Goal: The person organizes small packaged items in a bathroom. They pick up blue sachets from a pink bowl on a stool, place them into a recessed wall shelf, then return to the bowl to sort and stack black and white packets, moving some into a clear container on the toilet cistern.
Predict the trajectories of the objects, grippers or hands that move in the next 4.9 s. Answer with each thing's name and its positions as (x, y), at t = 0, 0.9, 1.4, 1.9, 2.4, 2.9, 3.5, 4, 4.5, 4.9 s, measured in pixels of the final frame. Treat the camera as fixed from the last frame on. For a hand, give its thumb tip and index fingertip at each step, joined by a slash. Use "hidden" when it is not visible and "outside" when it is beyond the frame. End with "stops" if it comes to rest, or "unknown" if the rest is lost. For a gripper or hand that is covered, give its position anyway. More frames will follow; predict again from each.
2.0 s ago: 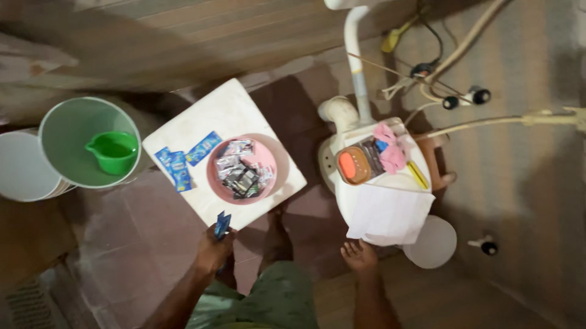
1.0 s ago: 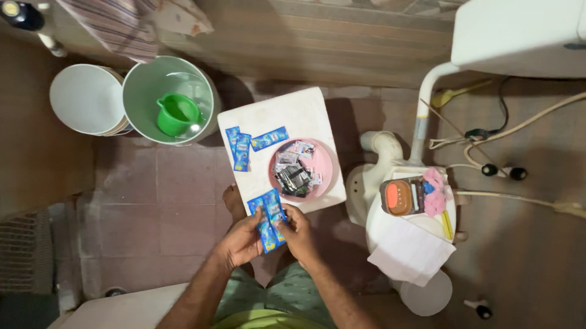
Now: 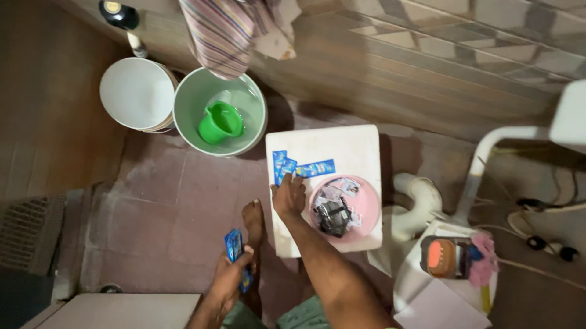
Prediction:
stack of blue sachets: (236, 256) (252, 252) (315, 280) (349, 304) (377, 298) (393, 312) (339, 292) (304, 299) (307, 300) outside
pair of blue sachets: (284, 167) (289, 257) (400, 316) outside outside hidden hidden hidden hidden hidden
left hand: (252, 252)/(251, 253) (265, 243)/(269, 246) (332, 273)/(342, 263) (376, 313)/(376, 285) (391, 306)/(391, 285) (400, 318)/(408, 302) outside outside outside outside
right hand: (272, 189)/(287, 178) (294, 267)/(295, 254) (394, 283)/(385, 277) (406, 306)/(397, 278) (419, 290)/(423, 284) (413, 302)/(408, 288) (350, 249)/(338, 226) (321, 253)/(314, 236) (339, 249)/(330, 234) (309, 306)/(302, 284)

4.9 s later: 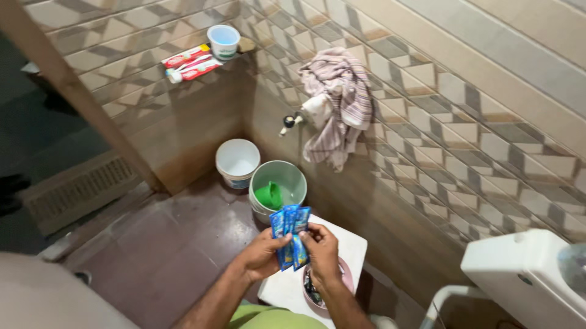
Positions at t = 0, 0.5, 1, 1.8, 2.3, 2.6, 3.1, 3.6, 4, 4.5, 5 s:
stack of blue sachets: (290, 235) (281, 238) (286, 235) (265, 242) (250, 235) (255, 223) (259, 215) (280, 221) (303, 228) (319, 230) (327, 235)
single blue sachet: (318, 235) (318, 235) (318, 235) (318, 235) (308, 228) (313, 235) (305, 207) (323, 217) (340, 229) (352, 238) (362, 245)
left hand: (289, 235)/(298, 232) (292, 240)/(293, 228) (299, 250)/(303, 231) (271, 251)/(276, 242) (256, 241)/(262, 230) (259, 226)/(268, 219) (259, 211)/(272, 210) (285, 219)/(295, 213) (306, 220)/(322, 220) (323, 223)/(337, 220) (335, 231)/(344, 229)
right hand: (301, 233)/(302, 225) (283, 288)/(296, 224) (284, 265)/(295, 207) (282, 233)/(285, 227) (310, 237)/(309, 234) (305, 241)/(306, 238) (309, 215)/(311, 215) (338, 219)/(338, 216) (353, 220)/(351, 210) (364, 242)/(371, 233) (356, 260)/(362, 250)

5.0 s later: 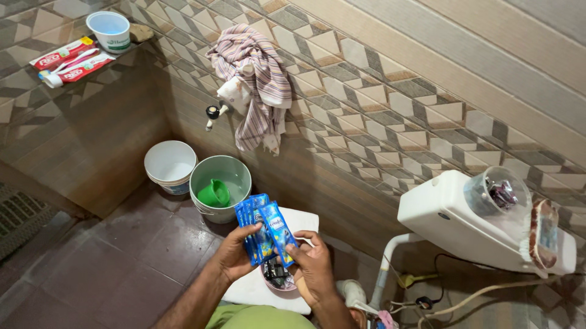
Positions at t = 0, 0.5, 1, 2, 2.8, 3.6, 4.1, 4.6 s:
stack of blue sachets: (255, 228) (264, 241) (257, 256) (248, 268) (236, 281) (247, 278) (288, 258) (335, 242)
left hand: (260, 223)/(273, 217) (270, 246)/(273, 227) (274, 273)/(279, 249) (208, 273)/(220, 257) (208, 258)/(224, 257) (223, 260)/(226, 270) (252, 280)/(256, 261) (301, 283)/(299, 257)
right hand: (290, 246)/(296, 234) (282, 249)/(284, 233) (271, 257)/(281, 220) (249, 243)/(260, 232) (216, 270)/(237, 259) (248, 256)/(264, 255) (297, 231)/(309, 236) (324, 222)/(337, 216)

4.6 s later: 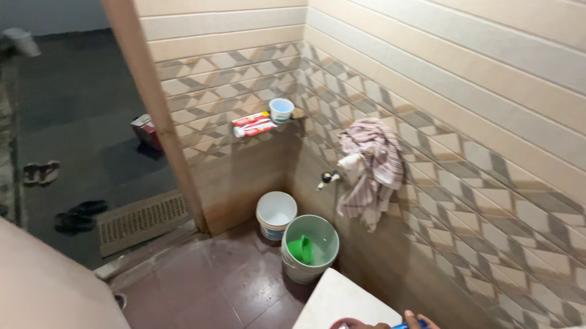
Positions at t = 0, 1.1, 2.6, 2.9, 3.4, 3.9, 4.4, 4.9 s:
stack of blue sachets: (408, 325) outside outside outside outside outside outside outside
left hand: outside/(367, 323) outside outside outside outside outside outside outside
right hand: (399, 301)/(415, 301) outside outside outside outside outside outside outside

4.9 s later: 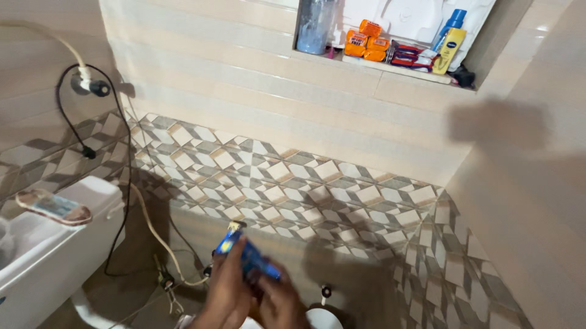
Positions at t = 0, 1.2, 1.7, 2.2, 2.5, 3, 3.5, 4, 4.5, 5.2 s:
stack of blue sachets: (247, 257) (367, 59) (395, 57) outside outside (427, 3) (422, 1) outside outside outside
left hand: (240, 241)/(242, 241) (374, 44)/(377, 49) (398, 51)/(406, 57) (416, 14)/(410, 7) (415, 30)/(414, 28) (411, 31)/(409, 23) (412, 29)/(409, 18) (409, 17)/(405, 17) (407, 8)/(403, 10) (401, 6)/(391, 14)
right hand: (264, 285)/(261, 262) (375, 90)/(373, 69) (391, 88)/(386, 63) (448, 4)/outside outside (442, 2)/outside (431, 14)/outside outside outside outside

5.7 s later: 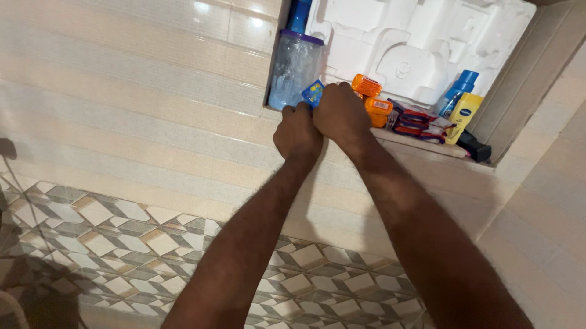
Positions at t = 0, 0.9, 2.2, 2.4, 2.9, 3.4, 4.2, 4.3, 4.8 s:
stack of blue sachets: (314, 94) (332, 90) (319, 74) (322, 73) (318, 67) (311, 68) (273, 80) (275, 93) (275, 93)
left hand: (313, 116)/(306, 114) (320, 123)/(323, 111) (334, 116)/(335, 105) (331, 103)/(328, 98) (335, 84)/(328, 76) (319, 88)/(334, 58) (282, 110)/(276, 91) (274, 132)/(267, 97) outside
right hand: (323, 106)/(328, 103) (335, 106)/(339, 103) (322, 106)/(340, 66) (326, 124)/(352, 73) (328, 115)/(347, 79) (330, 100)/(353, 67) (277, 124)/(299, 89) (278, 141)/(307, 106) outside

